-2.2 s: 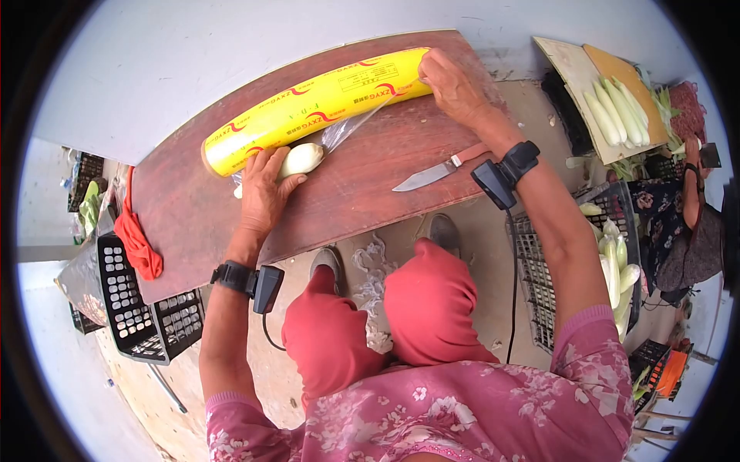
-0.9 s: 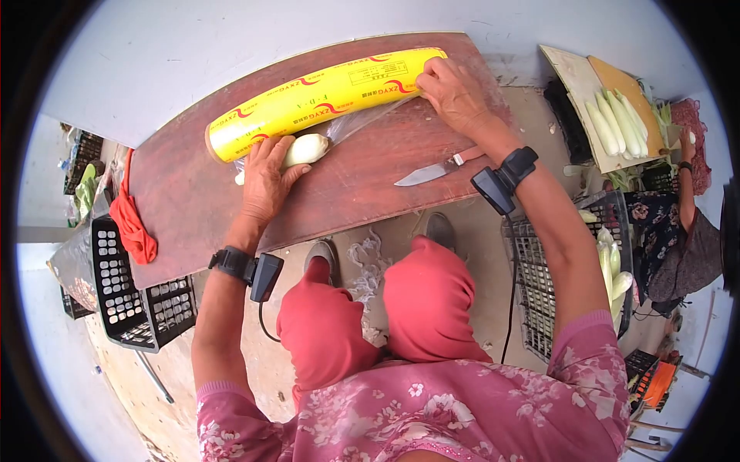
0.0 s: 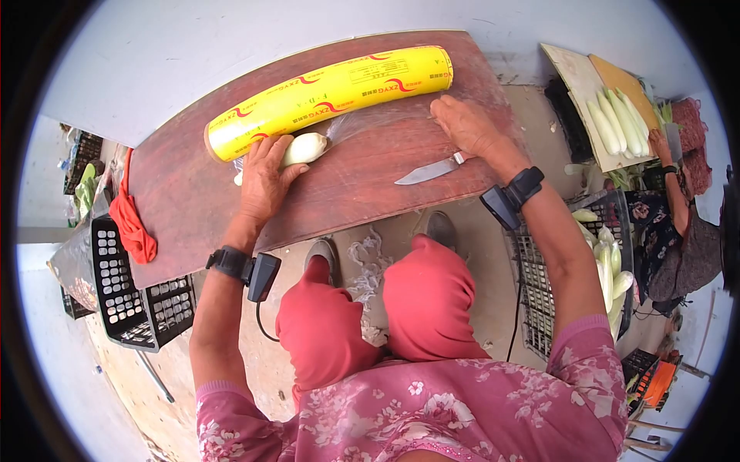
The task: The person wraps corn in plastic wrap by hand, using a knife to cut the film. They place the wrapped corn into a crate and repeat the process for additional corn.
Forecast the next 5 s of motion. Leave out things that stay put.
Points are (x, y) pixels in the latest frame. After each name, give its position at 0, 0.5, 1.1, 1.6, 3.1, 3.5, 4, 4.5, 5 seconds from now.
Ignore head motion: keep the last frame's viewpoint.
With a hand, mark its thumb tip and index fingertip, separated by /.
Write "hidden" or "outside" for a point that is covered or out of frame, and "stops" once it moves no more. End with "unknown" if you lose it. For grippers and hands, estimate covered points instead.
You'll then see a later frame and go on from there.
right hand: (441, 117)/(443, 115) (440, 126)/(437, 123) (460, 146)/(442, 130) (466, 146)/(455, 137) (475, 148)/(458, 127) (423, 131)/(420, 121) (439, 126)/(435, 126) (442, 121)/(436, 118) (440, 121)/(436, 113)

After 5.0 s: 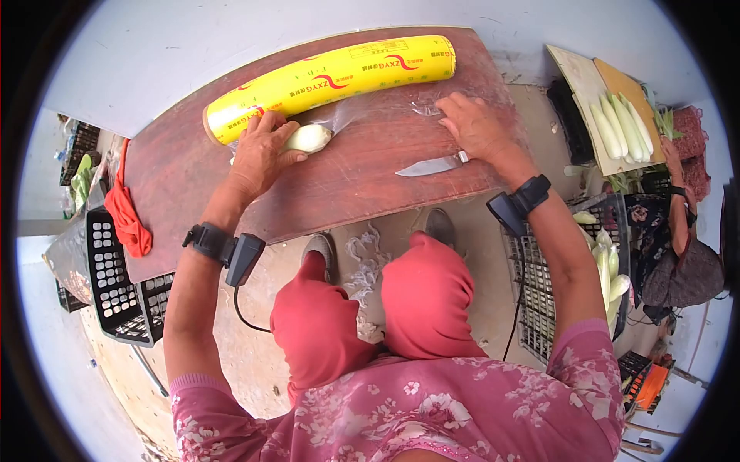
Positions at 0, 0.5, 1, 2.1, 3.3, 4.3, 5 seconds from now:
right hand: (445, 119)/(442, 110) (442, 106)/(441, 99) (443, 98)/(438, 90) (448, 121)/(445, 120) (454, 133)/(449, 128) (466, 146)/(447, 131) (467, 149)/(448, 126)

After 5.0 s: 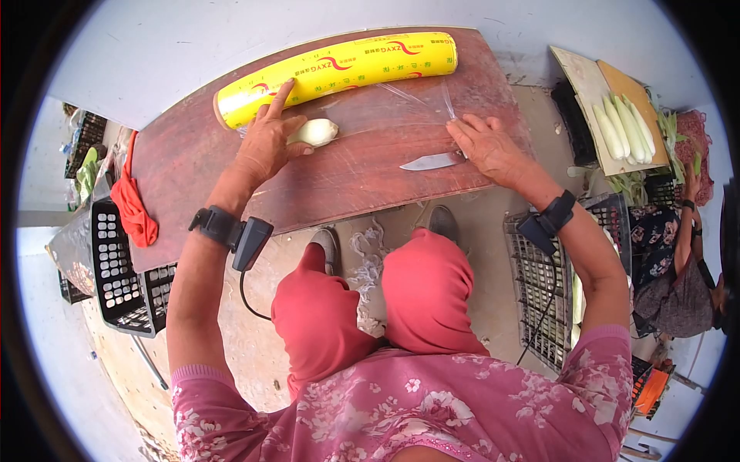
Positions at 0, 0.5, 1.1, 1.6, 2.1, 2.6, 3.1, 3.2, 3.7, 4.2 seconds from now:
right hand: (470, 146)/(452, 123) (470, 145)/(452, 118) (473, 141)/(456, 123) (474, 143)/(464, 131) (476, 145)/(463, 133) (471, 147)/(460, 137) (473, 150)/(458, 137) (474, 151)/(459, 134) (477, 151)/(462, 132) (484, 154)/(462, 133)

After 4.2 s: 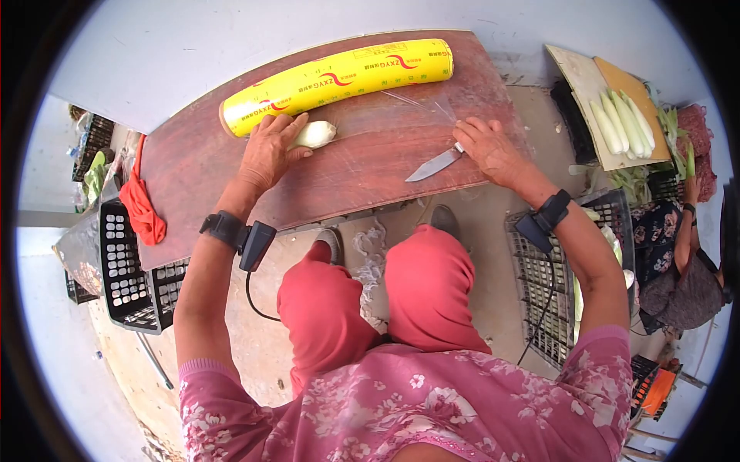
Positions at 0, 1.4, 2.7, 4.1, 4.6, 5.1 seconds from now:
pale husked ear of corn: hidden hidden hidden (605, 122) (502, 93) (390, 105)
left hand: (305, 152)/(303, 115) (290, 149)/(292, 130) (441, 169)/(443, 130) unknown
right hand: (479, 152)/(457, 131) (472, 147)/(463, 140) (487, 157)/(464, 137) (600, 132)/(612, 133) (506, 120)/(501, 94) (416, 117)/(405, 87)

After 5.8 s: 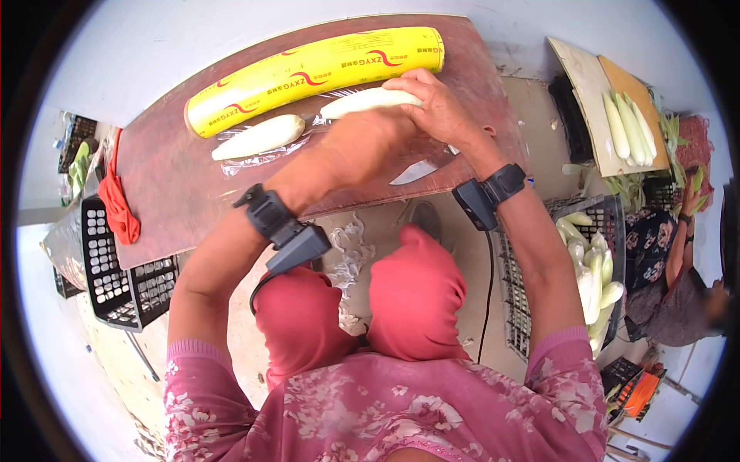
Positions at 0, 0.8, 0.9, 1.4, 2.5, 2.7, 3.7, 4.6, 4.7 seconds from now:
pale husked ear of corn: (371, 103) (382, 104) (382, 103) (382, 101) (381, 102) (380, 101) (384, 96) stops
left hand: (399, 154)/(412, 134) (348, 128)/(359, 94) (348, 129)/(361, 91) (353, 123)/(361, 94) (353, 123)/(362, 92) (354, 123)/(361, 92) (376, 123)/(368, 90) (374, 108)/(366, 87) (374, 108)/(366, 86)
right hand: (395, 110)/(385, 85) (429, 117)/(426, 82) (435, 121)/(432, 90) (429, 122)/(427, 92) (424, 130)/(422, 128) (420, 129)/(420, 127) (421, 110)/(419, 105) (420, 112)/(435, 101) (421, 105)/(432, 97)

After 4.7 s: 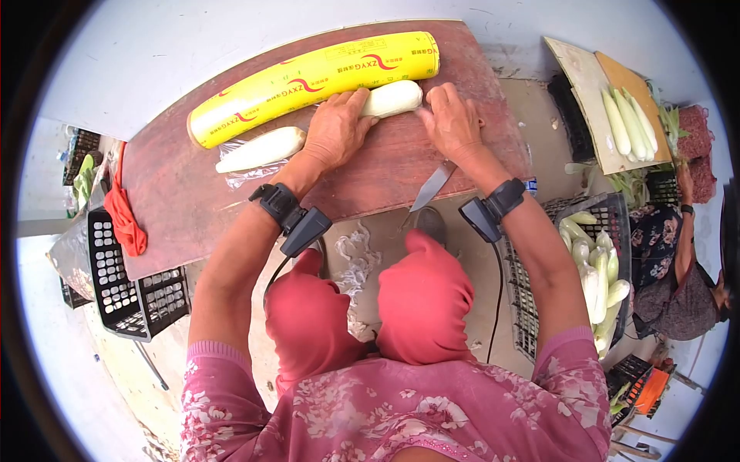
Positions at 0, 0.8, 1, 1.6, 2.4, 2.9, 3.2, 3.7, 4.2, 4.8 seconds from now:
pale husked ear of corn: (262, 149) (262, 149) (262, 149) (262, 149) (262, 149) (264, 149) (262, 148) (264, 137) (266, 136) (268, 132)
left hand: (373, 118)/(365, 96) (373, 120)/(367, 97) (370, 119)/(364, 94) (369, 116)/(365, 100) (254, 186)/(241, 172) (239, 181)/(235, 177) (227, 172)/(226, 170) (226, 153)/(223, 152) (230, 152)/(231, 146) (275, 155)/(249, 124)
right hand: (420, 112)/(430, 104) (422, 87)/(424, 90) (420, 85)/(423, 83) (394, 130)/(384, 102) (389, 119)/(370, 94) stops

